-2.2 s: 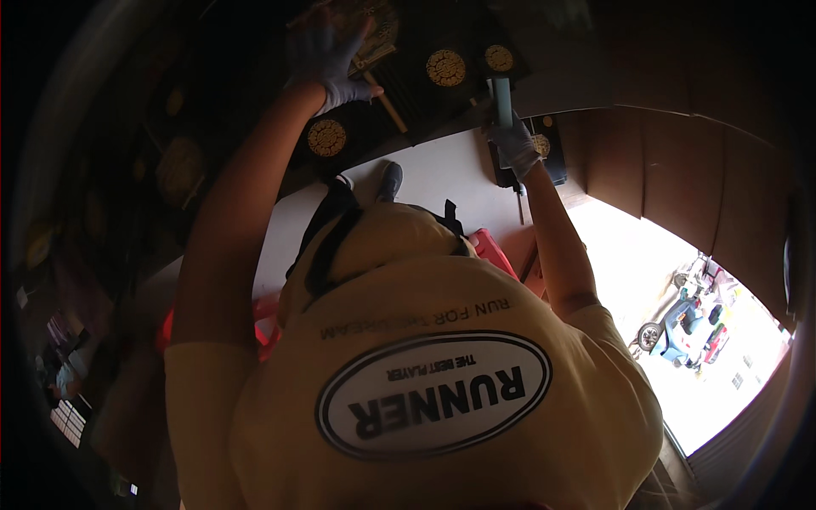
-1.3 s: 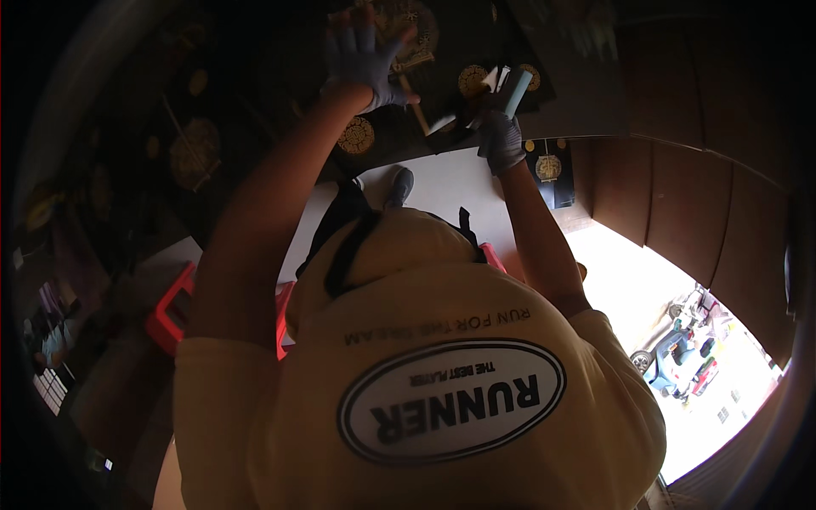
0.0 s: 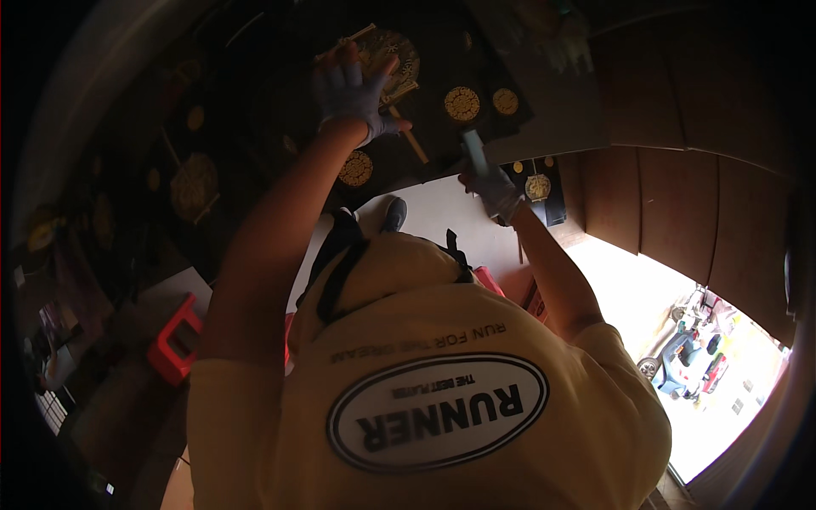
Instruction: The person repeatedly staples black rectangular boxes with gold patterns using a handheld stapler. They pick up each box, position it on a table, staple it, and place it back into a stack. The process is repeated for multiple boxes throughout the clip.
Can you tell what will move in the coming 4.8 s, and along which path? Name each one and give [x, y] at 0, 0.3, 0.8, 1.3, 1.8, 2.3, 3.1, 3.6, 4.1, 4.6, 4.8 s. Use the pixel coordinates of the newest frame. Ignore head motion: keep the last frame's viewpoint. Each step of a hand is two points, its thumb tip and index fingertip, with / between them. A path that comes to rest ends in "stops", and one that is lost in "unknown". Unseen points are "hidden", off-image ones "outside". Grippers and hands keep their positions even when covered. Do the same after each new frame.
light blue stapler: [474, 153] [390, 200] [456, 197] [514, 14] [456, 160] [469, 138] [419, 201] [393, 236] [459, 223] [471, 216] [499, 184]
flat black box with gold pattern: [380, 66] [380, 66] [380, 66] [386, 56] [299, 54] [317, 59] [317, 59] [314, 71] [203, 183] [196, 194] [196, 194]
left hand: [402, 125]/[390, 59] [404, 124]/[392, 58] [418, 105]/[387, 48] [410, 113]/[417, 71] [396, 61]/[348, 28] [410, 68]/[371, 31] unknown
right hand: [454, 181]/[457, 178] [385, 225]/[386, 211] [420, 212]/[411, 203] [503, 40]/[515, 22] [432, 181]/[436, 171] [452, 161]/[457, 164] [410, 223]/[417, 218] [408, 244]/[406, 214] [438, 244]/[441, 229] [450, 234]/[453, 222] [473, 200]/[474, 192]

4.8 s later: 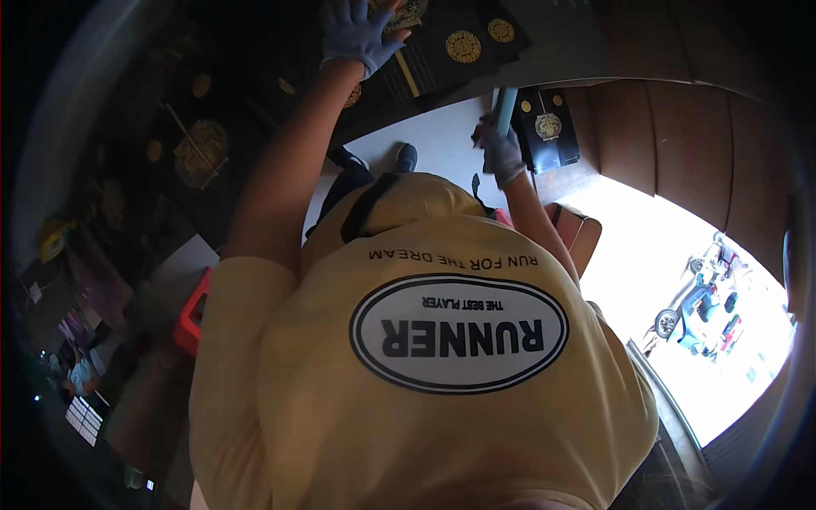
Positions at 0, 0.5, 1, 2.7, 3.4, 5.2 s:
light blue stapler: [504, 111] [475, 89] [482, 91] outside [409, 116] [493, 12]
flat black box with gold pattern: [389, 10] [389, 10] [389, 10] [373, 1] [304, 25] [304, 25]
left hand: [404, 34]/outside [408, 34]/outside [409, 40]/outside [399, 47]/[407, 10] [377, 2]/outside [294, 151]/[290, 146]
right hand: [478, 128]/[479, 121] [459, 112]/[463, 101] [465, 111]/[469, 103] [518, 10]/[527, 1] [394, 139]/[398, 140] [512, 9]/[516, 5]

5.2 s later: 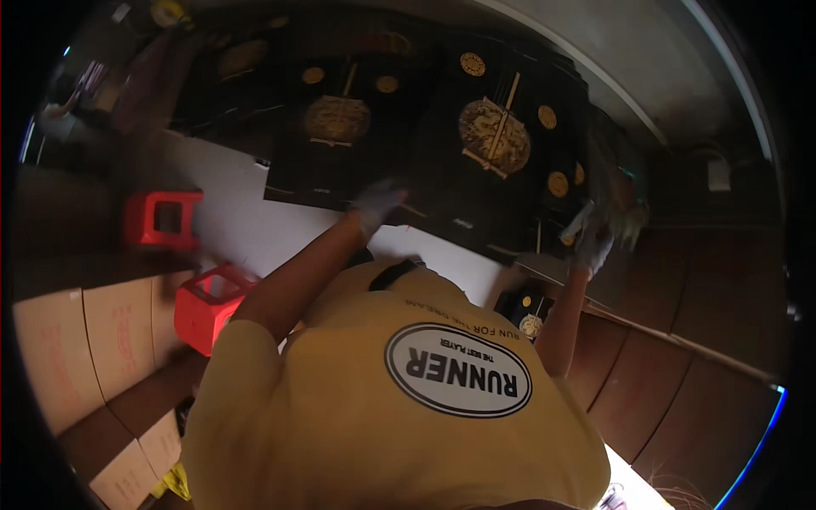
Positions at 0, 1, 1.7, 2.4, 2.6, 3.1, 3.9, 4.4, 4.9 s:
light blue stapler: [578, 223] hidden hidden [577, 214] [577, 214] [580, 218] [534, 298] [519, 268] [534, 270]
flat black box with gold pattern: [495, 135] [374, 107] [261, 63] [233, 61] [233, 53] [233, 53] hidden hidden hidden
stack of black and gold boxes: [331, 126] [331, 126] [260, 79] [238, 75] stops
flat black box with gold pattern: hidden [533, 121] [533, 121] [533, 121] [533, 121] [518, 134] [513, 177] [528, 181] [528, 181]
left hand: [406, 190]/[400, 184] [303, 151]/[301, 133] [202, 96]/[198, 97] [198, 89]/[182, 86] [283, 77]/[281, 69] [533, 143]/[531, 110] [530, 182]/[535, 148] [532, 186]/[537, 153] [538, 179]/[542, 145]
right hand: [592, 230]/[595, 229] [409, 162]/[433, 171] [288, 75]/[311, 76] [282, 116]/[301, 95] [470, 181]/[474, 175] [559, 228]/[588, 230] [507, 302]/[510, 293] [499, 275]/[498, 282] [504, 279]/[505, 277]

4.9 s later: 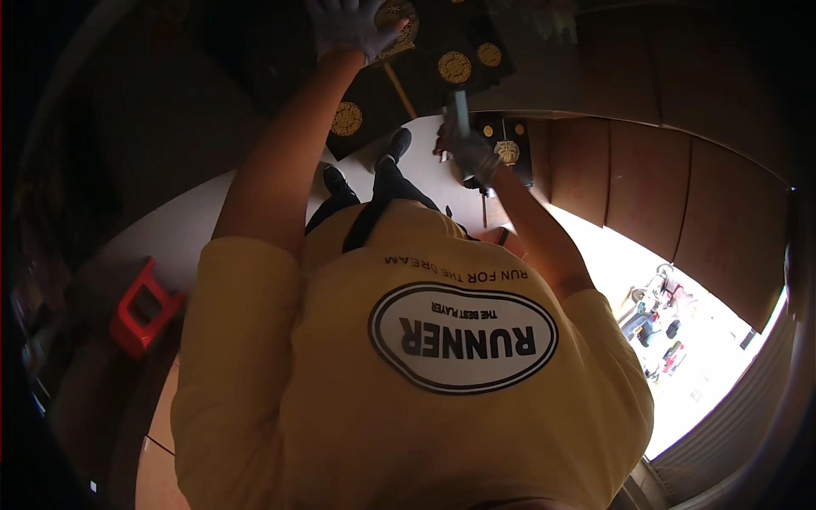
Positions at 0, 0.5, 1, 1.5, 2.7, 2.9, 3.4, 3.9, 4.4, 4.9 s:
light blue stapler: [459, 116] [370, 150] [490, 86] [492, 14] [424, 89] [473, 78] [368, 143] [345, 203] [416, 171] [476, 140]
flat black box with gold pattern: [372, 23] [372, 23] [385, 12] outside [280, 23] [306, 15] [329, 34] [299, 23] [142, 139] [145, 140]
left hand: [398, 17]/outside [402, 16]/outside [386, 19]/outside [343, 16]/outside [371, 36]/[344, 5] [380, 30]/outside [380, 28]/outside [252, 121]/[241, 113] [124, 142]/[101, 142] outside
right hand: [432, 142]/[433, 137] [364, 175]/[372, 174] [465, 92]/[459, 91] [465, 46]/[473, 26] [414, 112]/[423, 119] [452, 105]/[456, 108] [362, 167]/[370, 162] [365, 203]/[358, 175] [419, 192]/[427, 171] [454, 161]/[452, 154]

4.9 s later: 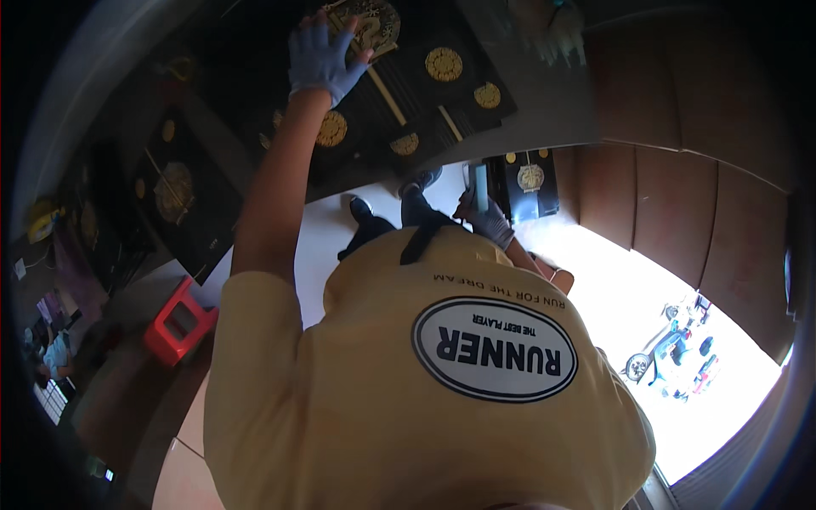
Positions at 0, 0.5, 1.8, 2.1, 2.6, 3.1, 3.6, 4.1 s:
light blue stapler: [478, 189] [499, 150] [477, 146] [471, 141] [474, 157] [466, 136] stops
flat black box with gold pattern: [357, 31] [368, 65] [381, 110] stops
left hand: [368, 50]/[357, 14] [373, 87]/[352, 41] [381, 118]/[360, 42] unknown
right hand: [461, 208]/[460, 200] [473, 170]/[477, 158] [459, 168]/[468, 151] [457, 159]/[465, 156] [452, 174]/[457, 170] [435, 160]/[435, 144] [429, 163]/[431, 148] [434, 158]/[435, 144]

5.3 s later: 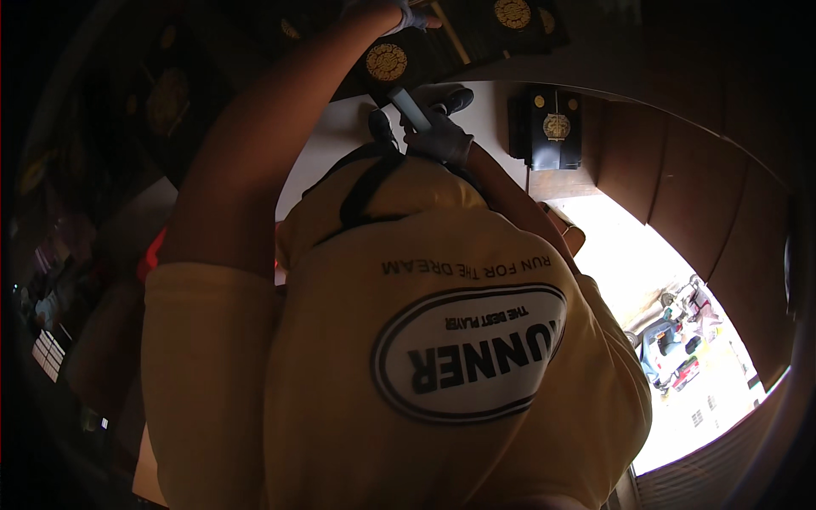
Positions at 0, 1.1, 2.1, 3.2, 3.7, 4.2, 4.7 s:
light blue stapler: [409, 110] [538, 12] [555, 114] [535, 88] [436, 119] [446, 133] [420, 142]
flat black box with gold pattern: [431, 6] outside outside outside outside outside outside
right hand: [408, 135]/[406, 120] [519, 29]/[518, 35] [528, 120]/[535, 108] [511, 105]/[515, 109] [419, 146]/[420, 139] [439, 155]/[448, 119] [436, 165]/[433, 130]

